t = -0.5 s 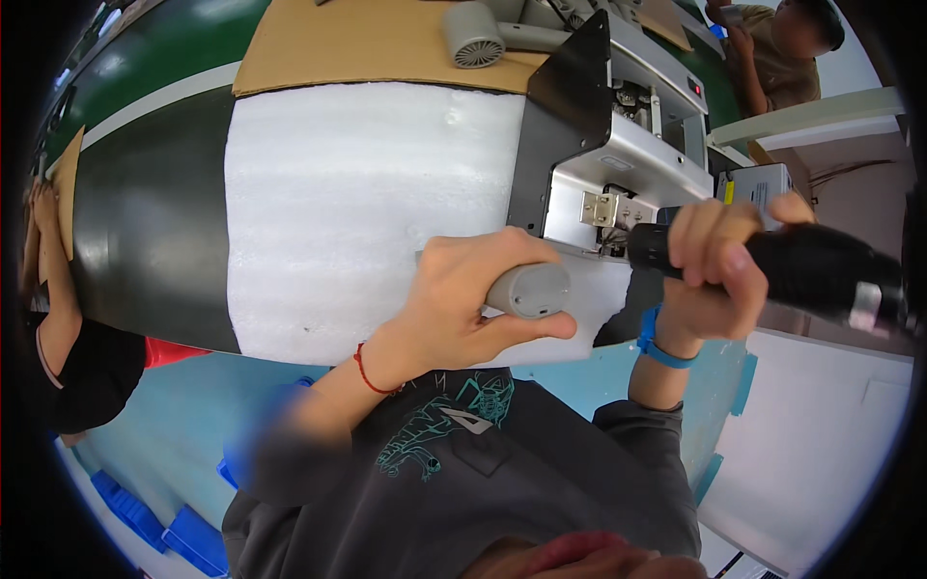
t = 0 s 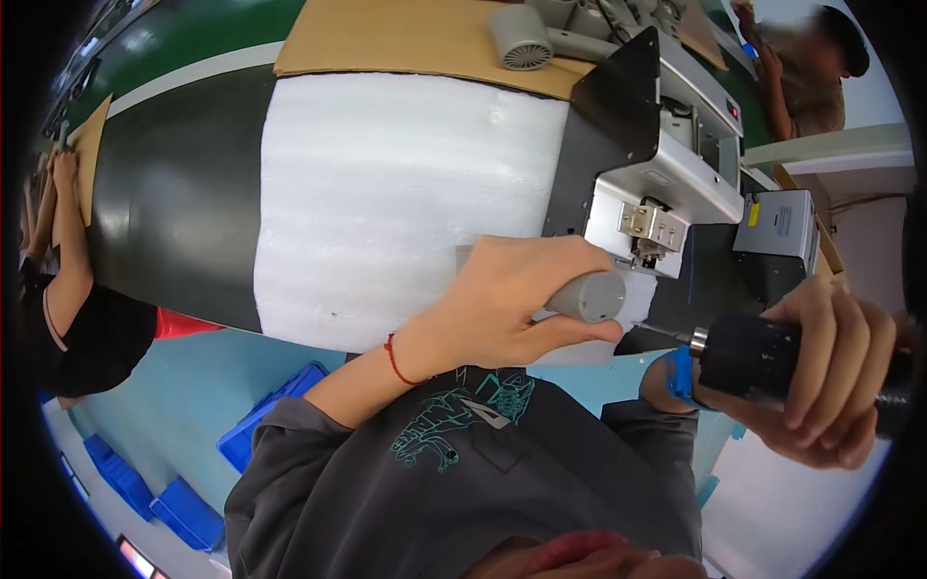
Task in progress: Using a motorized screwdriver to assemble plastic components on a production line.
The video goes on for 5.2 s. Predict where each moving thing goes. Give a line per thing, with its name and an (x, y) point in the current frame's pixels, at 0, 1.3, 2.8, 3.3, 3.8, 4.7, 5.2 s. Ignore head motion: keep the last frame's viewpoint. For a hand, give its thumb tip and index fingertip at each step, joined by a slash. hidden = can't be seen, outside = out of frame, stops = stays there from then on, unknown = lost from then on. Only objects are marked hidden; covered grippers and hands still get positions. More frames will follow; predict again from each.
black electric screwdriver: (794, 369) (812, 308) (789, 365) (792, 361) (786, 346) (781, 283) (796, 352)
gray plastic hair dryer housing: (568, 291) (217, 38) hidden hidden hidden hidden hidden
gray plastic hair dryer housing: hidden outside (527, 292) (544, 304) (553, 309) (543, 303) (564, 298)
left hand: (615, 337)/(605, 283) (279, 18)/(264, 13) (586, 346)/(567, 286) (587, 339)/(587, 296) (602, 345)/(588, 301) (587, 338)/(589, 297) (603, 336)/(605, 294)

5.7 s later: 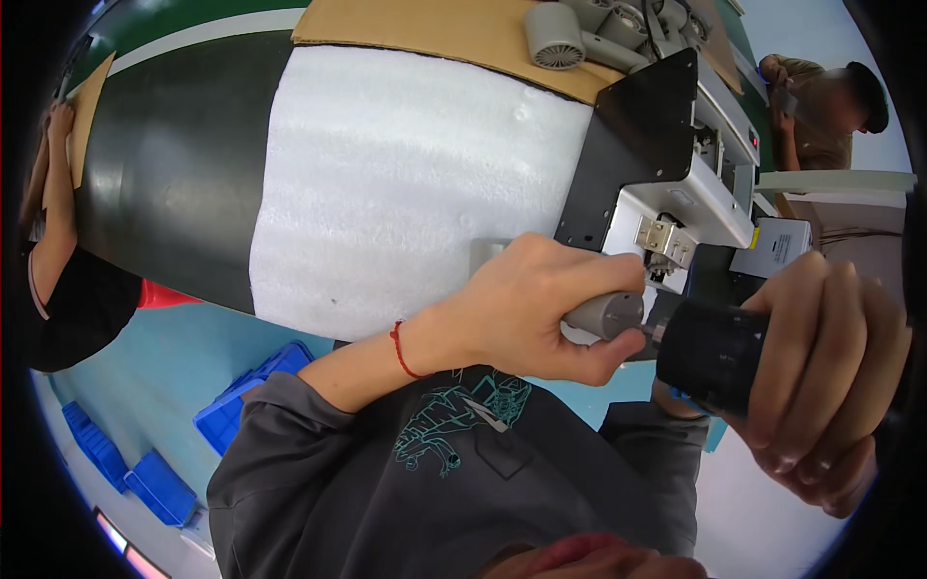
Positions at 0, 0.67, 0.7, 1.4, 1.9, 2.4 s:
black electric screwdriver: (768, 369) (789, 349) (789, 349) (784, 363) (818, 342) (791, 310)
gray plastic hair dryer housing: (582, 305) (588, 311) (586, 311) (593, 313) (418, 123) outside
left hand: (623, 343)/(621, 302) (619, 342)/(615, 310) (620, 343)/(614, 309) (616, 340)/(622, 308) (502, 164)/(506, 126) outside
right hand: (870, 421)/(896, 359) (867, 411)/(841, 411) (871, 401)/(841, 409) (856, 420)/(842, 402) (854, 372)/(880, 328) (789, 311)/(817, 274)

